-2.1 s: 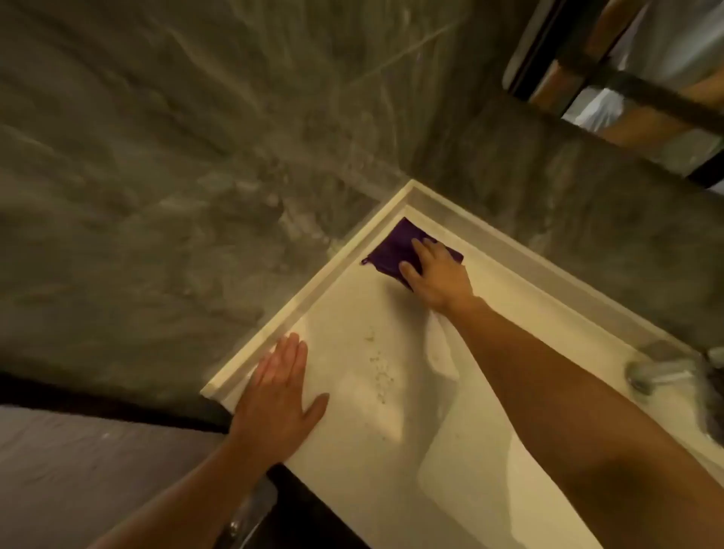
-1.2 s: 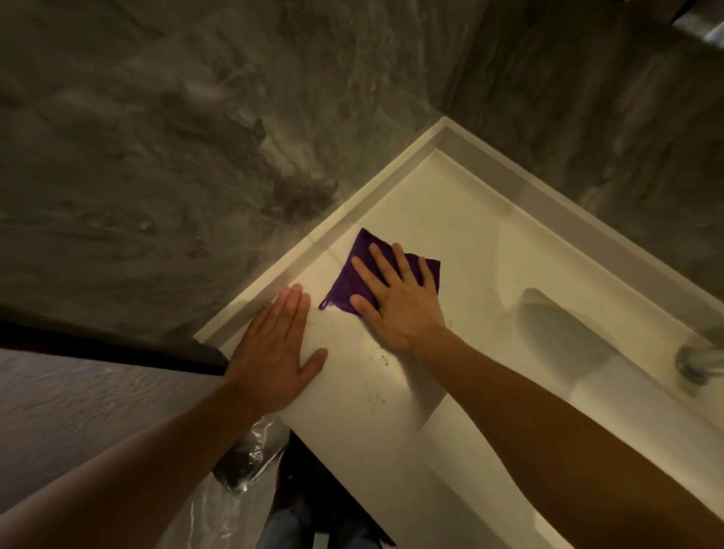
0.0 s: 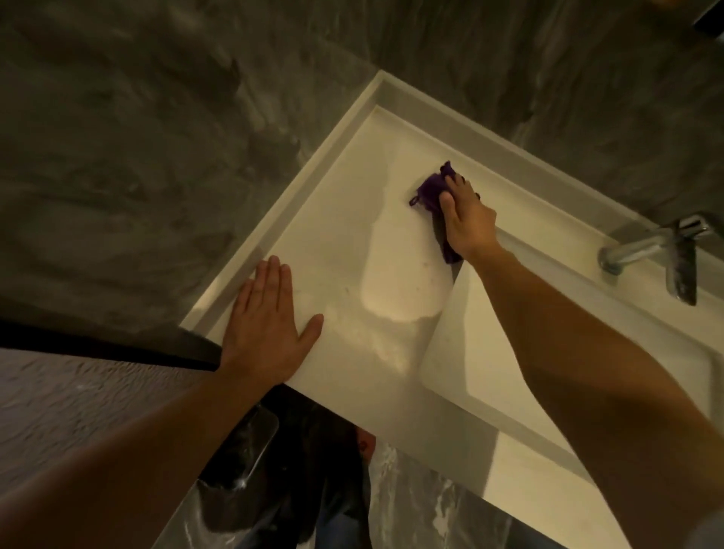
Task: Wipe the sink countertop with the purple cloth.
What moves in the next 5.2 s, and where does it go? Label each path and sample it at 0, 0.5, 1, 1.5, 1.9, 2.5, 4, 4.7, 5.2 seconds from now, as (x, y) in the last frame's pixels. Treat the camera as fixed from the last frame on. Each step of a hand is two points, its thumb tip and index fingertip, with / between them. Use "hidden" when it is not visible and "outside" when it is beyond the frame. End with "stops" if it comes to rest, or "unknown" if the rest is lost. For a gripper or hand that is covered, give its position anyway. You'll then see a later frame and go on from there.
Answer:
purple cloth: (441, 204) (413, 245) (378, 376) (515, 454) (669, 536) outside outside outside outside
left hand: (319, 314)/(279, 264) (317, 314)/(278, 265) (313, 314)/(278, 268) (427, 378)/(410, 323) (428, 375)/(413, 319) (665, 529)/(619, 493) (678, 528)/(628, 515) (671, 525)/(621, 508) (674, 527)/(623, 511)
right hand: (446, 191)/(447, 178) (389, 258)/(398, 228) (357, 398)/(370, 358) (493, 465)/(514, 429) (652, 539)/(675, 515) outside outside outside outside

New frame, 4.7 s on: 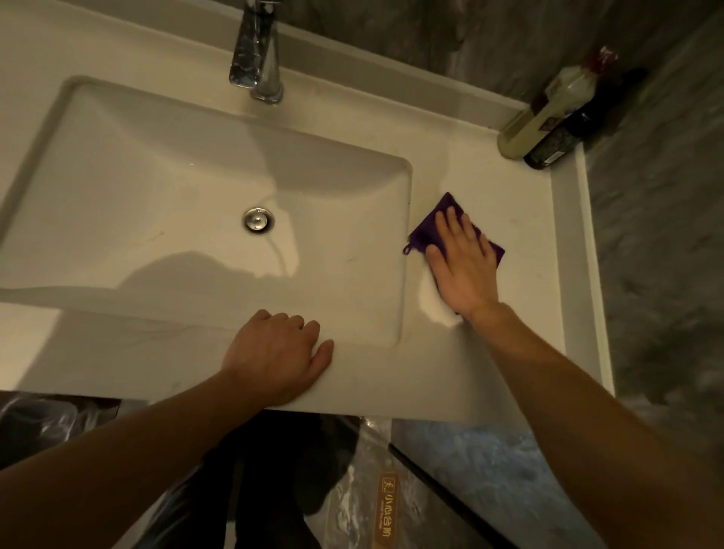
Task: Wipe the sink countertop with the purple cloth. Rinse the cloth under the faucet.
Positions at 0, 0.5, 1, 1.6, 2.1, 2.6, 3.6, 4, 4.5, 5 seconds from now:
purple cloth: (452, 235) (423, 301) (483, 200) (366, 149) (286, 237) (262, 209) (243, 164) (262, 177) (264, 195) (243, 211)
left hand: (331, 339)/(304, 343) (331, 339)/(303, 345) (332, 339)/(309, 337) (332, 337)/(306, 337) (266, 271)/(270, 282) (253, 194)/(263, 195) (219, 141)/(244, 143) (232, 141)/(254, 148) (231, 156)/(249, 151) (264, 134)/(258, 158)
right hand: (434, 244)/(444, 216) (434, 295)/(444, 269) (483, 186)/(511, 180) (364, 135)/(375, 115) (291, 211)/(281, 211) (292, 172)/(246, 177) (253, 11)/outside (311, 35)/(311, 42) (285, 177)/(272, 172) (249, 156)/(231, 162)

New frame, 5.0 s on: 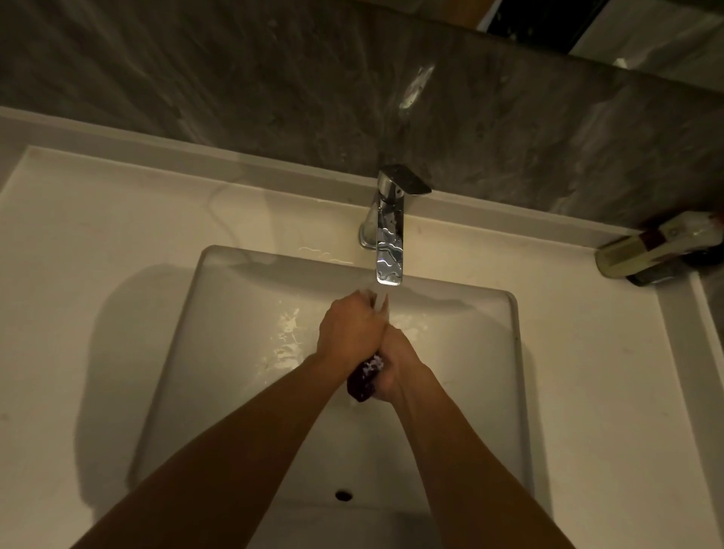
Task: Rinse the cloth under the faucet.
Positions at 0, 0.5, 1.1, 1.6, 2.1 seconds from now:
purple cloth: (365, 371) (379, 358) (359, 363) (368, 330) (363, 349)
left hand: (383, 293)/(378, 317) (371, 316)/(375, 319) (364, 291)/(361, 323) (397, 323)/(394, 324) (353, 285)/(353, 318)
right hand: (366, 311)/(347, 314) (396, 325)/(382, 326) (361, 319)/(350, 327) unknown

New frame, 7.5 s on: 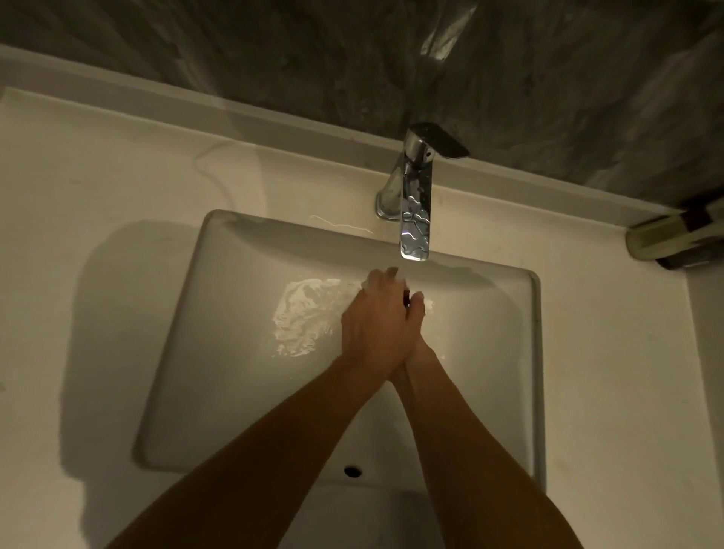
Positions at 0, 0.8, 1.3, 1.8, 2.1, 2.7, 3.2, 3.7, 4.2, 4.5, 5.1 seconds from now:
purple cloth: (405, 300) (388, 325) (379, 339) (396, 319) (385, 315) (401, 346) (402, 356) (409, 363) (378, 356) (401, 355) (407, 369)
left hand: (416, 289)/(401, 290) (410, 310)/(402, 305) (380, 259)/(378, 292) (395, 299)/(400, 290) (386, 295)/(395, 279) (397, 331)/(404, 320) (428, 311)/(430, 353) (403, 327)/(394, 335) (395, 331)/(410, 347) (415, 325)/(424, 339) (413, 314)/(403, 341)

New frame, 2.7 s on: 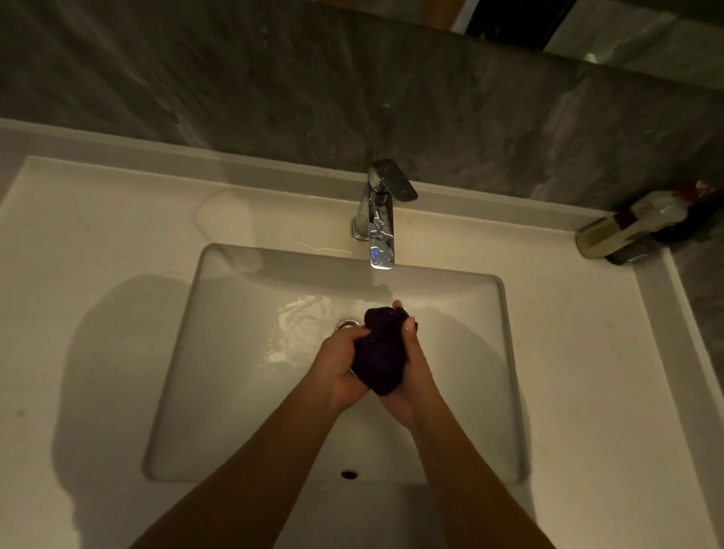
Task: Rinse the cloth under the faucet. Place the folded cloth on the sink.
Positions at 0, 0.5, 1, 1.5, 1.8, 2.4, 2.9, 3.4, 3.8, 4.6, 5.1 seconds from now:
purple cloth: (382, 349) (381, 354) (392, 366) (361, 357) (381, 355) (388, 368) (373, 377) (333, 364) (322, 354) (29, 316) outside
left hand: (377, 335)/(384, 326) (399, 312)/(406, 350) (383, 332)/(377, 341) (375, 334)/(390, 348) (392, 328)/(399, 338) (390, 318)/(382, 342) (382, 329)/(367, 348) (300, 344)/(306, 360) (254, 331)/(242, 372) outside outside
right hand: (396, 316)/(381, 307) (397, 292)/(392, 321) (382, 332)/(372, 336) (362, 329)/(361, 332) (390, 307)/(388, 332) (372, 340)/(373, 343) (360, 345)/(352, 354) (362, 361)/(361, 358) (365, 325)/(361, 333) (70, 47)/(18, 40) (23, 102)/outside

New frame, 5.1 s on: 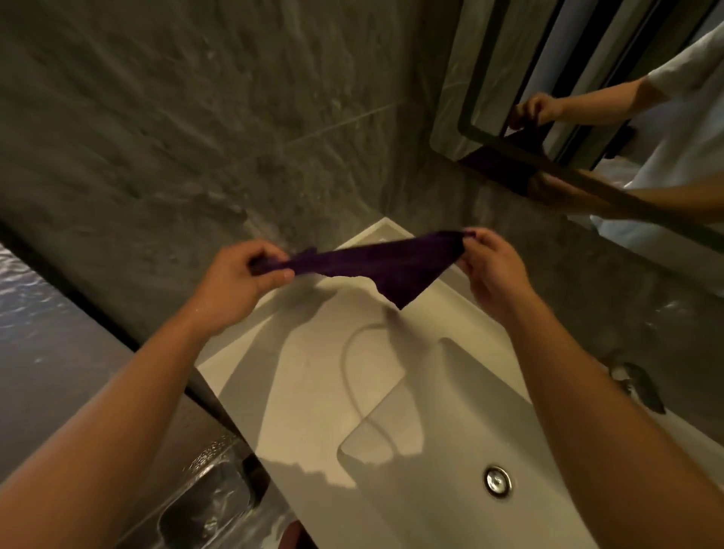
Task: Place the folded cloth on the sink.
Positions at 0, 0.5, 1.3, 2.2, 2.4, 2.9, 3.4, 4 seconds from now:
purple cloth: (379, 264) (332, 364) (336, 350) (357, 348) (334, 346) (332, 348) (336, 342) (374, 291)
left hand: (291, 280)/(288, 271) (261, 386)/(261, 386) (324, 358)/(323, 331) (372, 306)/(376, 321) (366, 304)/(365, 315) (304, 334)/(313, 323) (333, 349)/(327, 321) (368, 294)/(375, 270)
right hand: (463, 246)/(453, 239) (415, 358)/(408, 363) (395, 349)/(419, 354) (402, 326)/(395, 322) (343, 334)/(340, 322) (298, 376)/(298, 370) (344, 347)/(358, 321) (372, 298)/(398, 285)

